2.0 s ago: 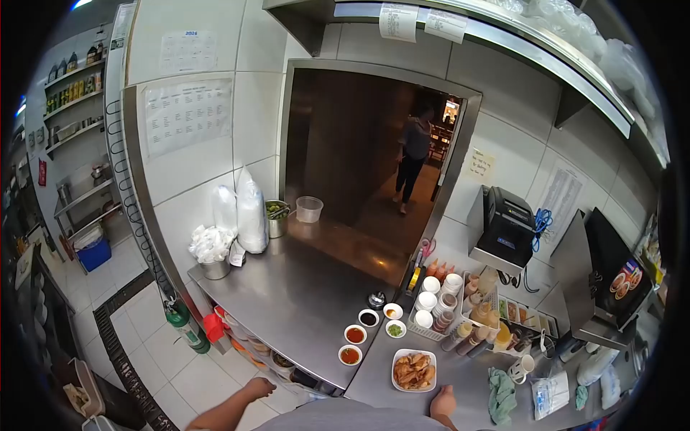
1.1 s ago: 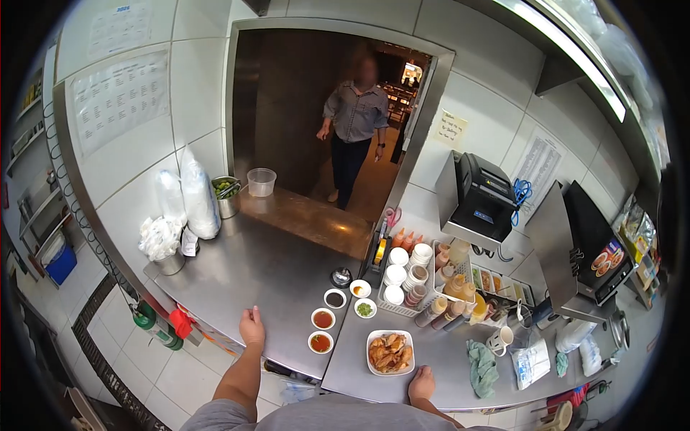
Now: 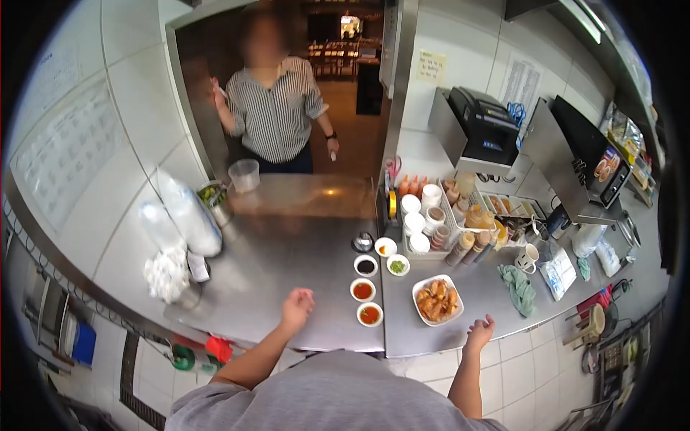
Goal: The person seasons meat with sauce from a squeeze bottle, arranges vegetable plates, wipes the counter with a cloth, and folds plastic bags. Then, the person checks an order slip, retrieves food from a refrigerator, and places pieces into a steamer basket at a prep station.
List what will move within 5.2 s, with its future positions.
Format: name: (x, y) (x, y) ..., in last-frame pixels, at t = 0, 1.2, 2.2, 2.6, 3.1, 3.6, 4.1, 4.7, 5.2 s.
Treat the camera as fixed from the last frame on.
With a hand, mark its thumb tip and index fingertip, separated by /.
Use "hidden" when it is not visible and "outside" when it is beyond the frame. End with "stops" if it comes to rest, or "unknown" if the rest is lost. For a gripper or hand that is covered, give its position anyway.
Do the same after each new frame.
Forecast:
left hand: (309, 294)/(311, 293) (343, 354)/(334, 337) (248, 293)/(245, 284) (234, 293)/(235, 287) (239, 295)/(242, 293) stops
right hand: (478, 322)/(486, 315) (489, 329)/(496, 321) (312, 309)/(311, 299) (268, 298)/(275, 285) (273, 297)/(278, 284) stops

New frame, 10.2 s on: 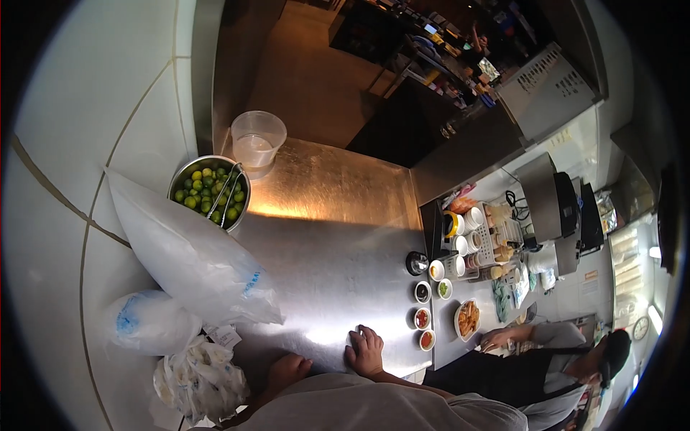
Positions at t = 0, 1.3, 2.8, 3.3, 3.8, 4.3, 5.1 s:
dark sauce squeeze bottle: hidden (513, 286) (503, 298) (503, 298) (500, 301) (499, 305) (498, 272)
left hand: (312, 362)/(302, 363) (445, 369)/(442, 367) (479, 339)/(472, 336) (471, 349)/(466, 347) (470, 355)/(472, 354) (427, 388)/(425, 387) (400, 416)/(400, 419)
right hand: (349, 349)/(354, 333) (485, 334)/(487, 329) (504, 303)/(500, 300) (505, 303)/(502, 301) (504, 304)/(501, 303) (505, 310)/(501, 308) (504, 291)/(514, 281)

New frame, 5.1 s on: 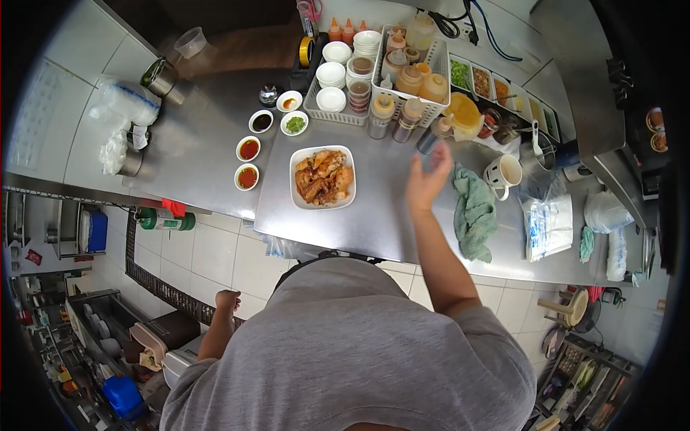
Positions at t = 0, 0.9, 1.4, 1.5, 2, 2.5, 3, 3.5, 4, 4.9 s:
brown sauce squeeze bottle: (408, 121) (359, 161) (371, 181) (390, 157) (402, 121) stops
green cleaning cloth: (473, 212) (473, 212) (473, 212) (473, 212) (470, 211) (378, 245) (378, 234) (374, 200) (376, 191) (368, 198)
larger white plate of greens: hidden hidden (366, 377) (366, 377) (366, 377) (366, 377) (366, 377) (366, 377) (452, 218) (445, 202)
left hand: (241, 292)/(239, 295) (231, 263)/(228, 268) (223, 261)/(221, 266) (224, 258)/(223, 263) (260, 274)/(254, 275) (391, 240)/(427, 251) (292, 210)/(291, 203) (296, 200)/(301, 195) (379, 234)/(384, 214) (363, 238)/(368, 235)
right hand: (415, 153)/(446, 140) (342, 164)/(338, 157) (362, 192)/(368, 167) (373, 170)/(389, 148) (447, 197)/(455, 191) (404, 226)/(408, 234) (385, 207)/(394, 209) (362, 166)/(371, 157) (460, 249)/(467, 242) (554, 170)/(555, 160)

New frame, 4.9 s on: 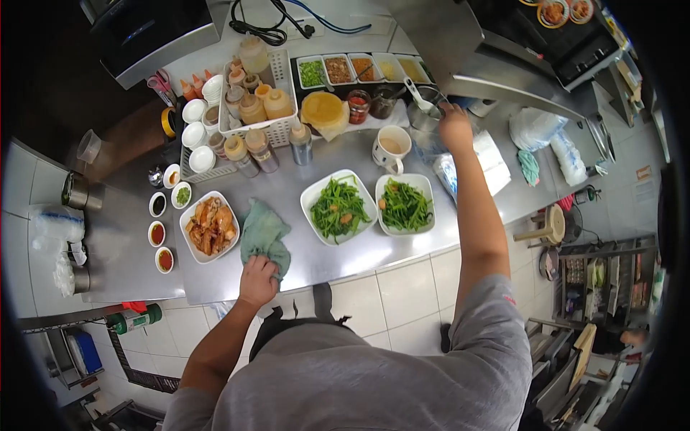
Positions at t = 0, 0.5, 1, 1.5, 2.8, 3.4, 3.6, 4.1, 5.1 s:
small metal tongs: hidden hidden (366, 183) (344, 188) (409, 230) (396, 212) (423, 209) (428, 204) (411, 159)
right hand: (445, 116)/(442, 105) (445, 97)/(445, 92) (381, 189)/(393, 185) (353, 191)/(365, 192) (411, 237)/(424, 235) (407, 217)/(418, 218) (427, 217)/(438, 218) (428, 215)/(439, 213) (406, 171)/(418, 168)

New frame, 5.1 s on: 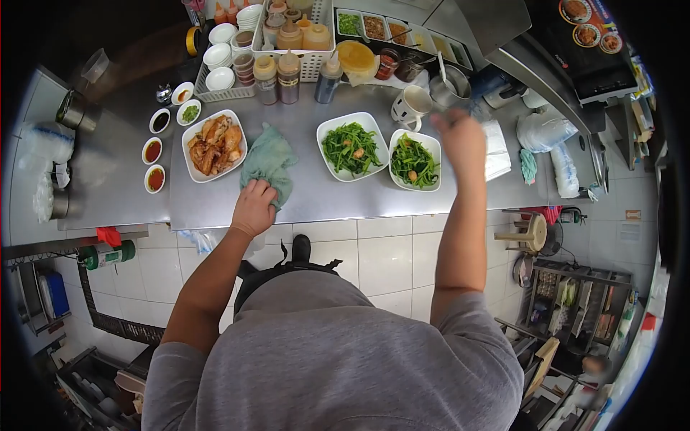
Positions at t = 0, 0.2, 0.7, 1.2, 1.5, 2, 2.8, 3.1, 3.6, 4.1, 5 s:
green cleaning cloth: (268, 164) (268, 164) (268, 164) (315, 190) (369, 145) (284, 137) (332, 154) (335, 150) (408, 224) (436, 197) (431, 166)
larger white plate of greens: (351, 147) (351, 147) (351, 147) (352, 146) (316, 145) (293, 199) (291, 200) (287, 195) (302, 161) (311, 159) (311, 159)
smaller white plate of greens: (415, 161) (415, 161) (415, 161) (415, 161) (415, 161) (415, 161) (415, 161) (415, 161) (415, 161) (418, 164) (359, 216)
left hand: (269, 204)/(273, 199) (270, 204)/(273, 198) (277, 186)/(275, 179) (318, 130)/(321, 125) (275, 124)/(277, 121) (269, 170)/(270, 166) (259, 181)/(263, 174) (252, 188)/(255, 181) (273, 178)/(275, 179) (395, 175)/(392, 167) (322, 231)/(328, 215)
right hand: (435, 119)/(444, 121) (471, 89)/(479, 91) (312, 190)/(308, 181) (343, 218)/(339, 208) (359, 155)/(360, 150) (284, 158)/(282, 157) (341, 161)/(337, 152) (330, 163)/(325, 148) (428, 215)/(424, 207) (444, 183)/(446, 173) (449, 181)/(458, 167)

